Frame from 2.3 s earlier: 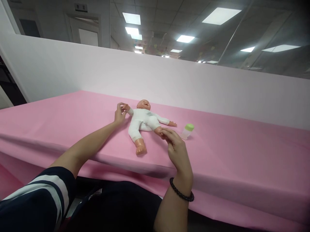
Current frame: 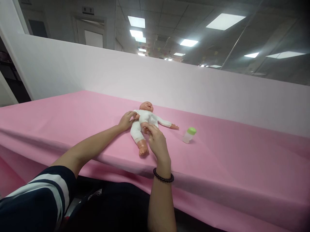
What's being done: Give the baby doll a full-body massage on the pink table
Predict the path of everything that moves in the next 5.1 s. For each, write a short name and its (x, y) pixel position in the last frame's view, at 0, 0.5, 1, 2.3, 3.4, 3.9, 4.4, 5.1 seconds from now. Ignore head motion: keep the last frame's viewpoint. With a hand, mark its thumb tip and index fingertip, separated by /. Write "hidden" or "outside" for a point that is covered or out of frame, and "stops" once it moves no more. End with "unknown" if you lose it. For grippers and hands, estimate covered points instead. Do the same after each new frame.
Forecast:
left hand: (136, 118)/(137, 116) (123, 111)/(120, 109) (124, 111)/(120, 109) (122, 111)/(118, 110) (135, 117)/(137, 115) (122, 111)/(119, 110) (130, 113)/(128, 108) (130, 113)/(129, 108)
right hand: (152, 136)/(141, 127) (168, 146)/(159, 140) (170, 150)/(161, 144) (165, 154)/(158, 150) (152, 137)/(143, 129) (163, 152)/(156, 145) (162, 144)/(153, 136) (151, 138)/(145, 130)

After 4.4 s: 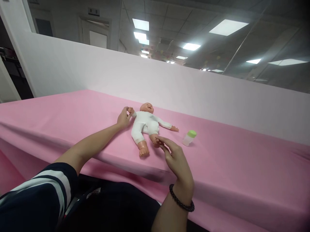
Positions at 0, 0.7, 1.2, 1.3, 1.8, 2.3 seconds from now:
left hand: (131, 113)/(130, 109) (131, 114)/(131, 109) (123, 111)/(120, 110) (124, 111)/(122, 109) (136, 118)/(138, 115) (133, 115)/(133, 111)
right hand: (162, 145)/(154, 137) (152, 139)/(146, 131) (162, 155)/(154, 150) (163, 154)/(155, 149) (159, 142)/(147, 133) (159, 141)/(148, 133)

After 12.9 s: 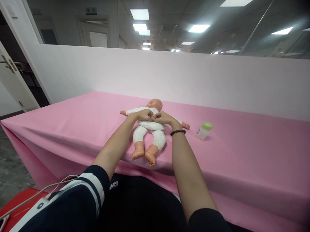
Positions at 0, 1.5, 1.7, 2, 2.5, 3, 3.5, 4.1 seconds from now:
left hand: (152, 120)/(152, 118) (151, 141)/(149, 143) (151, 140)/(148, 141) (154, 122)/(152, 120) (154, 119)/(151, 118) (153, 113)/(152, 115) (151, 111)/(152, 109) (153, 111)/(153, 110)
right hand: (155, 122)/(154, 122) (154, 125)/(153, 125) (154, 125)/(153, 124) (155, 123)/(153, 122) (156, 120)/(155, 120) (155, 116)/(154, 116) (156, 113)/(154, 113) (158, 113)/(155, 113)

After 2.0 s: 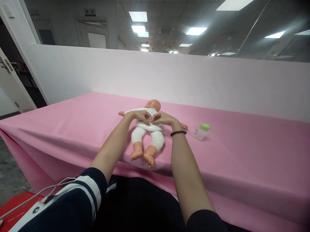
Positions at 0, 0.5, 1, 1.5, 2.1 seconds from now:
left hand: (152, 123)/(150, 121) (152, 120)/(150, 119) (151, 114)/(150, 116) (149, 112)/(151, 110) (151, 112)/(152, 111)
right hand: (153, 124)/(152, 123) (154, 121)/(153, 121) (154, 116)/(152, 117) (154, 114)/(153, 114) (156, 114)/(153, 114)

